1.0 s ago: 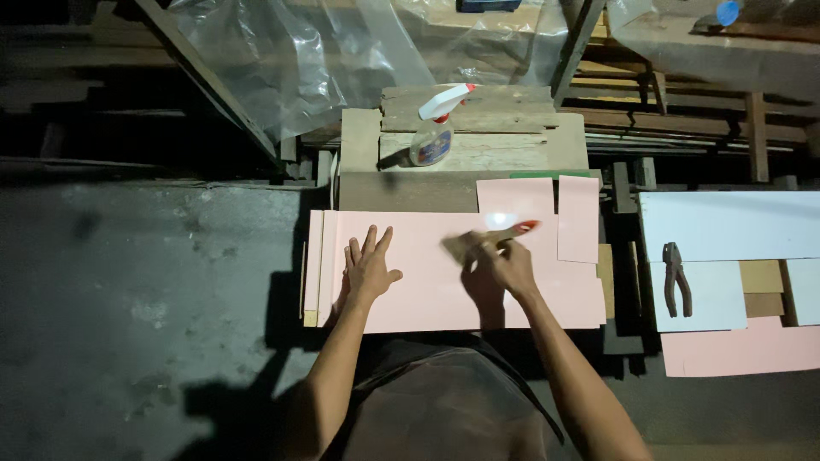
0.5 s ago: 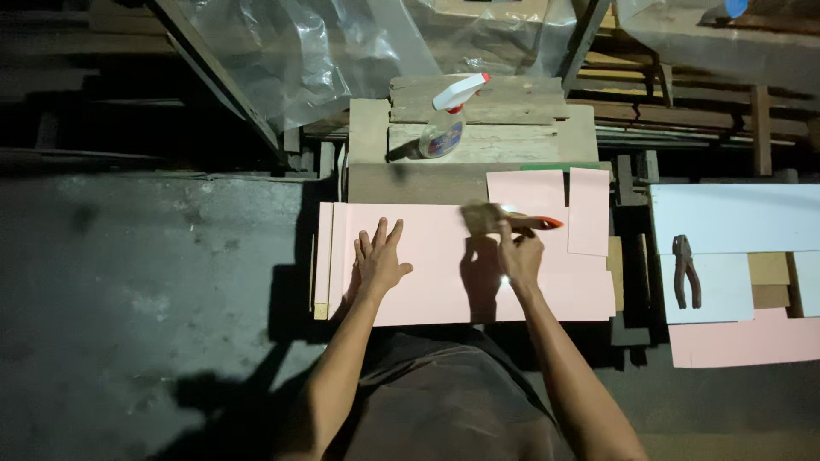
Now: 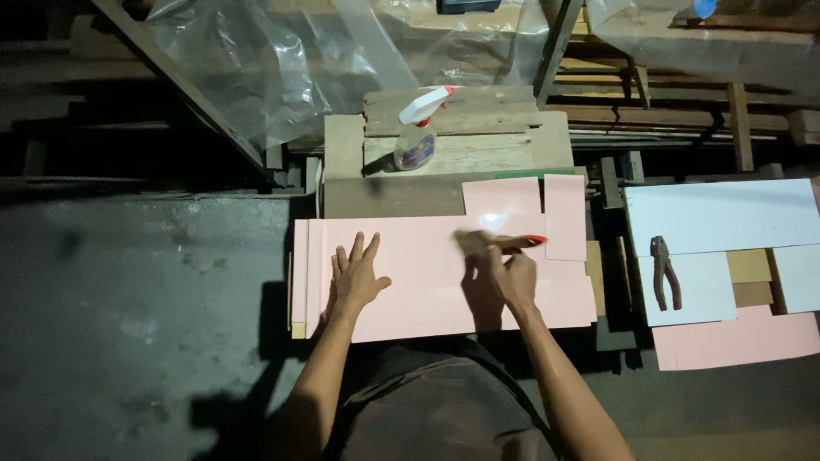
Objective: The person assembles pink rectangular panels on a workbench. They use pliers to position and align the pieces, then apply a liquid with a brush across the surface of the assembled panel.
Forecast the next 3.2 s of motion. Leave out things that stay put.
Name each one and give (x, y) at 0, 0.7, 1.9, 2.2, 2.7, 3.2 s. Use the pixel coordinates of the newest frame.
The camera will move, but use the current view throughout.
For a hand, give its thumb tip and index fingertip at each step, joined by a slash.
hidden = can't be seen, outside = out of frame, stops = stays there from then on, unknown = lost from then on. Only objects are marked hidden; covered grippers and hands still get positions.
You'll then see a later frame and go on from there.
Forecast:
paintbrush with red-tipped handle: (496, 242) (512, 170) (530, 151) (536, 143) (504, 163) (367, 190)
left hand: (387, 284)/(375, 236) (481, 237)/(473, 205) (476, 235)/(470, 208) (479, 233)/(470, 204) (366, 227)/(337, 210) (314, 260)/(296, 252)
right hand: (495, 246)/(498, 248) (513, 171)/(513, 176) (524, 153)/(526, 155) (528, 153)/(535, 154) (500, 176)/(501, 152) (383, 194)/(380, 179)

